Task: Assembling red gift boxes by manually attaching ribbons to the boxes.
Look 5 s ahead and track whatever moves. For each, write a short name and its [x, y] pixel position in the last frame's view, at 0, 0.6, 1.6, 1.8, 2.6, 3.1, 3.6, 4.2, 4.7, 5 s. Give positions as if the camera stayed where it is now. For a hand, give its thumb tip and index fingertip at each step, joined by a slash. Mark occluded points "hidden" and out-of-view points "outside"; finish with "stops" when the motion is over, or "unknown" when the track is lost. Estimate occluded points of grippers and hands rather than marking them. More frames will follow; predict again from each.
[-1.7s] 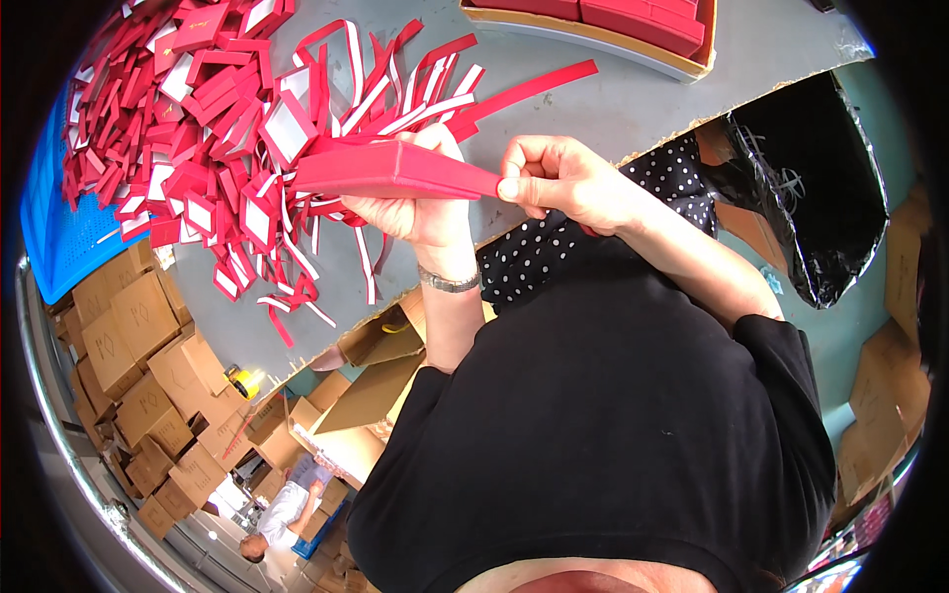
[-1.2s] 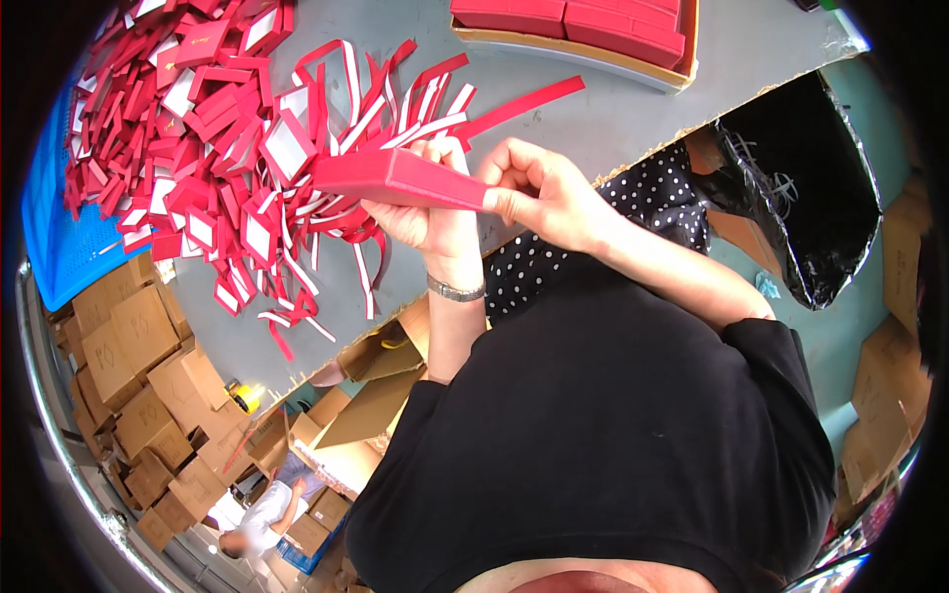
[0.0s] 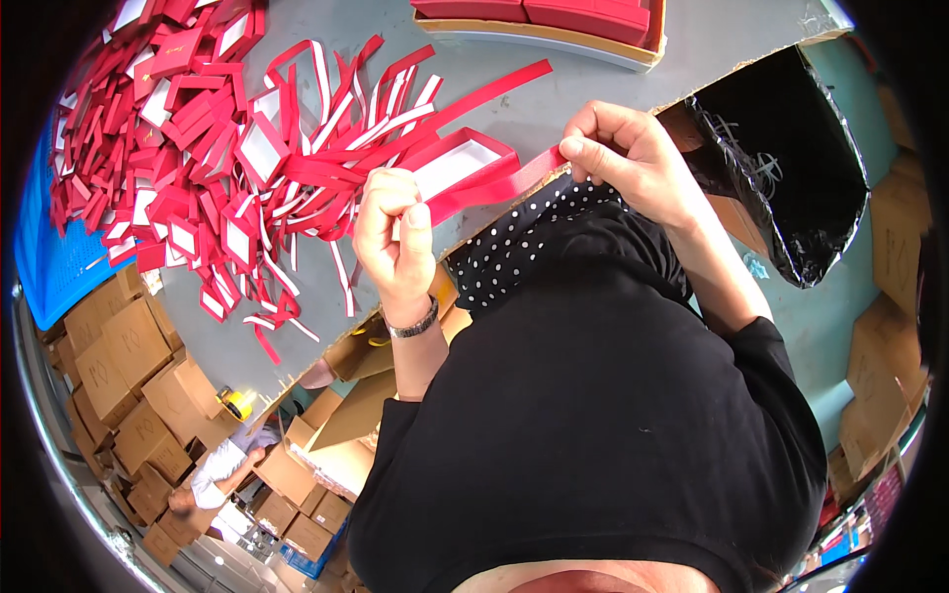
red box lid with white interior: [457, 166] [457, 160] [470, 173] [477, 185] outside outside stops
red ribbon strip: [501, 184] [498, 189] [470, 202] [487, 215] hidden hidden hidden hidden hidden hidden
red ribbon strip: [486, 92] [486, 92] [486, 92] [486, 92] [486, 92] [510, 92] [539, 142] [488, 122] stops
left hand: [427, 201]/[414, 207] [411, 200]/[411, 204] [395, 210]/[412, 218] [399, 204]/[410, 216] [415, 173]/[419, 153] [498, 109]/[485, 97] [499, 154]/[487, 148] [527, 178]/[530, 168] [529, 166]/[537, 166] [535, 163]/[542, 167]
right hand: [562, 145]/[567, 154] [575, 168]/[595, 159] [521, 153]/[543, 147] [522, 167]/[553, 136] outside outside [545, 113]/[537, 94] [518, 139]/[521, 127] [556, 170]/[549, 159] [561, 165]/[555, 151]

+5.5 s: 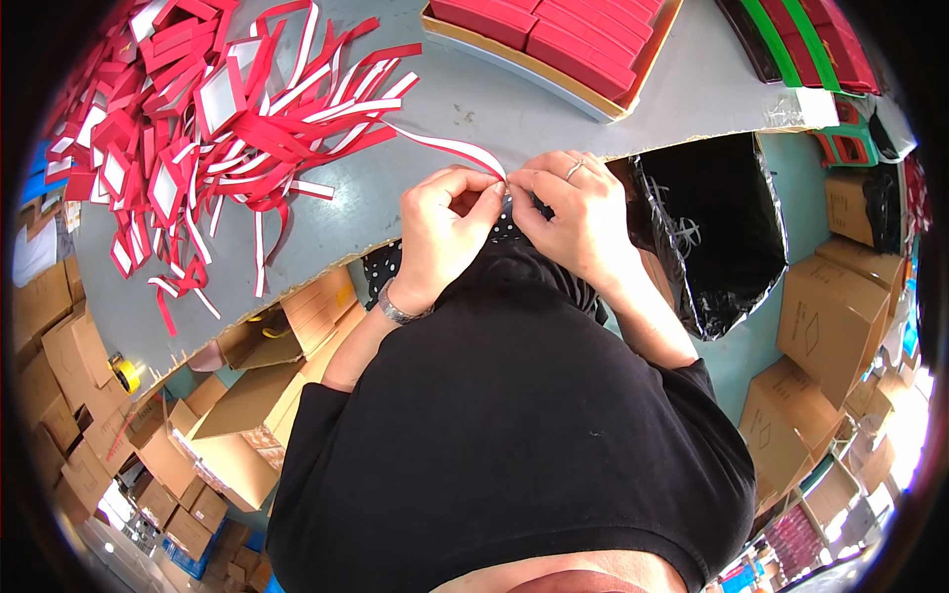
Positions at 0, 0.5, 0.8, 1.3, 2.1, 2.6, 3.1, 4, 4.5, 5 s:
red box lid with white interior: [218, 99] [218, 99] [218, 99] [218, 99] [218, 99] [218, 99] [211, 96] [430, 251] [470, 286] [474, 254]
red ribbon strip: [457, 147] [461, 149] [466, 154] [465, 159] [541, 206] [603, 205] [494, 171] [489, 153] [462, 236] [506, 217]
left hand: [494, 189]/[493, 191] [504, 188]/[502, 187] [507, 190]/[504, 189] [507, 198]/[506, 195] [365, 217]/[360, 219] [589, 223]/[593, 225] [254, 91]/[233, 88] [340, 199]/[369, 227] [475, 307]/[472, 277] [474, 272]/[460, 265]
right hand: [523, 187]/[528, 184] [531, 188]/[535, 182] [532, 191]/[534, 185] [539, 189]/[540, 182] [724, 256]/[722, 257] [590, 199]/[635, 172] [523, 201]/[536, 195] [501, 204]/[516, 168] [481, 259]/[491, 234] [518, 208]/[509, 184]

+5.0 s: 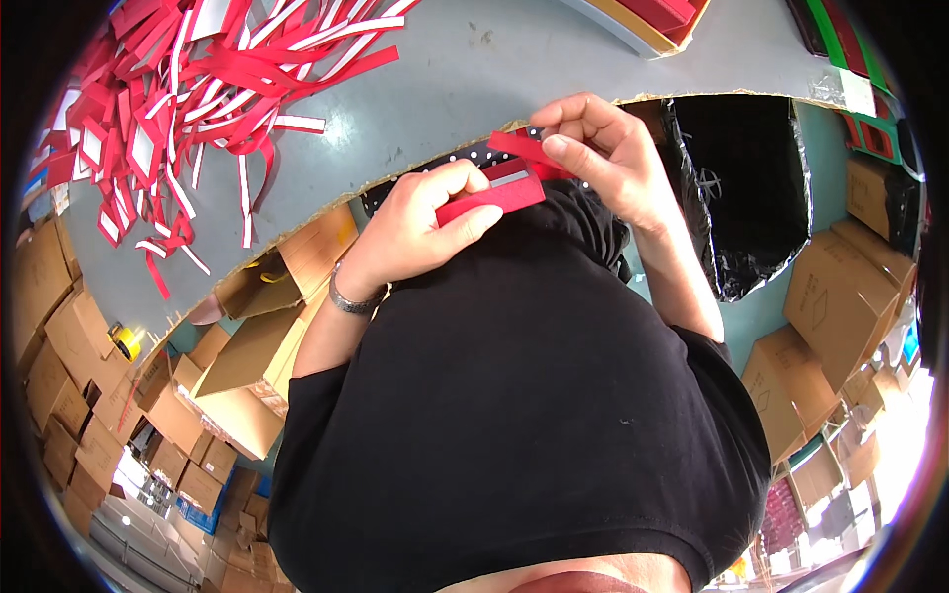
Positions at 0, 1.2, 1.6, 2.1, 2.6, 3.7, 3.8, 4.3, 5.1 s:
red box lid with white interior: [491, 193] [473, 191] [490, 184] [474, 177] [428, 168] [365, 196] [360, 191] [295, 125] [315, 103]
red ribbon strip: [531, 151] [507, 185] [511, 182] [543, 170] [492, 182] [424, 184] [422, 180] [387, 103] [351, 99]
left hand: [492, 215]/[474, 206] [479, 206]/[465, 196] [480, 184]/[468, 189] [470, 193]/[450, 196] [368, 221]/[334, 221] [270, 225]/[282, 205] [261, 221]/[277, 204] [213, 157]/[245, 84] [252, 136]/[290, 80]
right hand: [548, 143]/[536, 114] [527, 186]/[528, 168] [528, 184]/[532, 168] [565, 170]/[555, 145] [589, 151]/[564, 163] [536, 164]/[545, 164] [536, 161]/[546, 161] [469, 129]/[459, 130] [411, 130]/[423, 144]

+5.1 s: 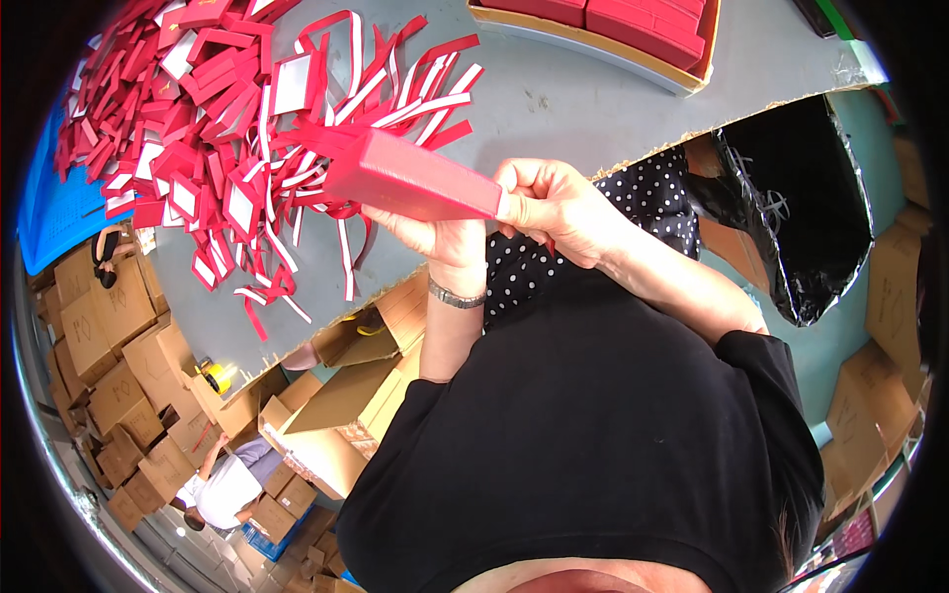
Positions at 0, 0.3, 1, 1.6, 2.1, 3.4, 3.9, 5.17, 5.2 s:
red box lid with white interior: [408, 178] [408, 166] [485, 165] [507, 170] [516, 167] [520, 175] hidden hidden hidden
red ribbon strip: [437, 173] [429, 163] [524, 174] [530, 181] [537, 178] [524, 177] hidden hidden hidden
left hand: [354, 204]/[382, 157] [381, 164]/[409, 142] [458, 187]/[442, 187] [467, 197]/[448, 201] [473, 201]/[458, 200] [441, 172]/[462, 183] [472, 176]/[496, 145] [489, 133]/[460, 102] [501, 146]/[467, 106]
right hand: [491, 199]/[503, 209] [479, 175]/[479, 172] [556, 168]/[559, 146] [581, 158]/[588, 163] [605, 157]/[612, 154] [572, 155]/[565, 171] unknown

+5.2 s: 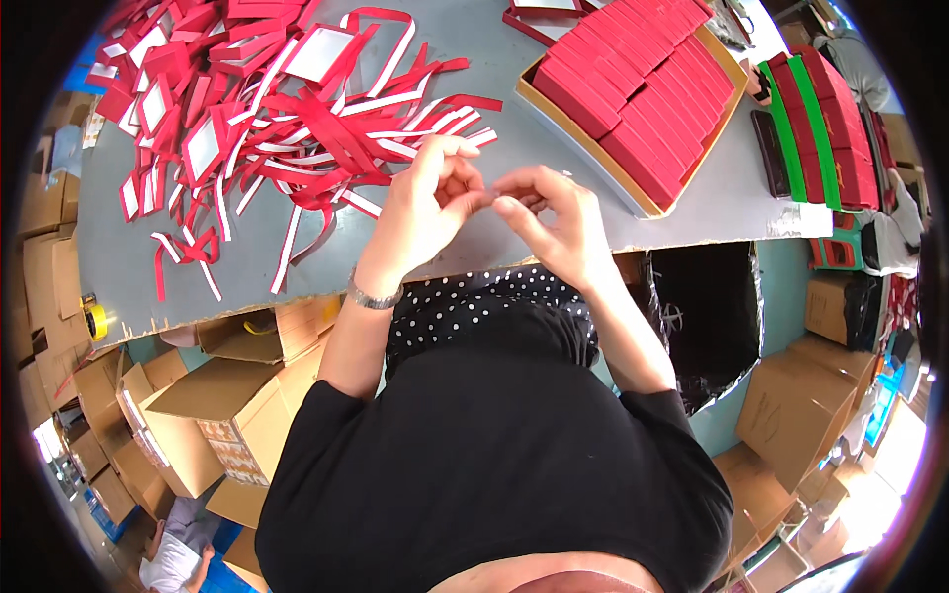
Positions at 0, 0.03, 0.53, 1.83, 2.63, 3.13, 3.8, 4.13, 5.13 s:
red box lid with white interior: [319, 55] [319, 55] [319, 55] [319, 55] [319, 55] [319, 55] [437, 157] [473, 240] [483, 311]
red ribbon strip: hidden hidden [440, 181] [495, 219] [563, 288] [559, 250] [540, 227] [547, 223] [504, 311]
left hand: [482, 191]/[473, 154] [488, 206]/[478, 161] [477, 240]/[481, 237] [499, 269]/[495, 271] [565, 286]/[554, 282] [429, 88]/[423, 81] [362, 167]/[395, 151] [407, 276]/[434, 208] [480, 313]/[472, 317]
right hand: [511, 203]/[514, 195] [495, 208]/[500, 202] [494, 216]/[486, 223] [564, 259]/[563, 252] [679, 258]/[684, 243] [578, 217]/[581, 211] [539, 204]/[558, 186] [521, 256]/[546, 222] [525, 315]/[546, 314]

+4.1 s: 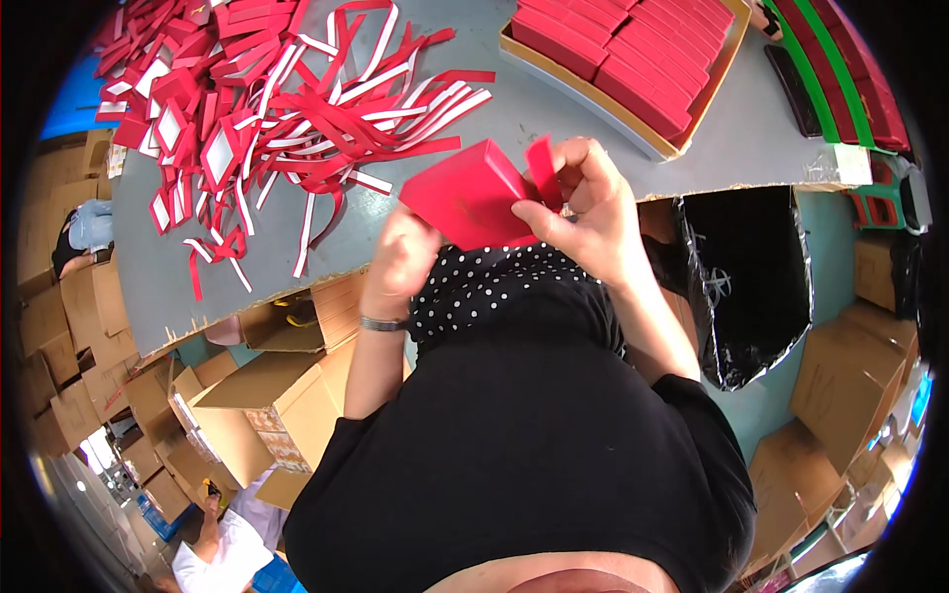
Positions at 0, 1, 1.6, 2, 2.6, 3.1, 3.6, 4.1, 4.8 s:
red box lid with white interior: [469, 197] [494, 273] [494, 265] [495, 267] [469, 249] [433, 231] [423, 247] [432, 225] [424, 184]
red ribbon strip: [544, 170] [517, 272] [519, 263] [524, 265] [533, 251] [510, 243] [480, 244] [486, 225] [485, 189]
left hand: [403, 239]/[436, 174] [493, 276]/[485, 280] [497, 267]/[485, 272] [505, 270]/[490, 275] [470, 267]/[434, 273] [435, 253]/[395, 263] [374, 243]/[369, 250] [364, 218]/[365, 232] [369, 175]/[405, 156]
right hand: [522, 208]/[542, 169] [539, 274]/[563, 272] [541, 266]/[565, 265] [544, 274]/[571, 270] [572, 246]/[586, 229] [580, 237]/[591, 229] [541, 240]/[553, 235] [560, 222]/[569, 230] [526, 214]/[527, 217]

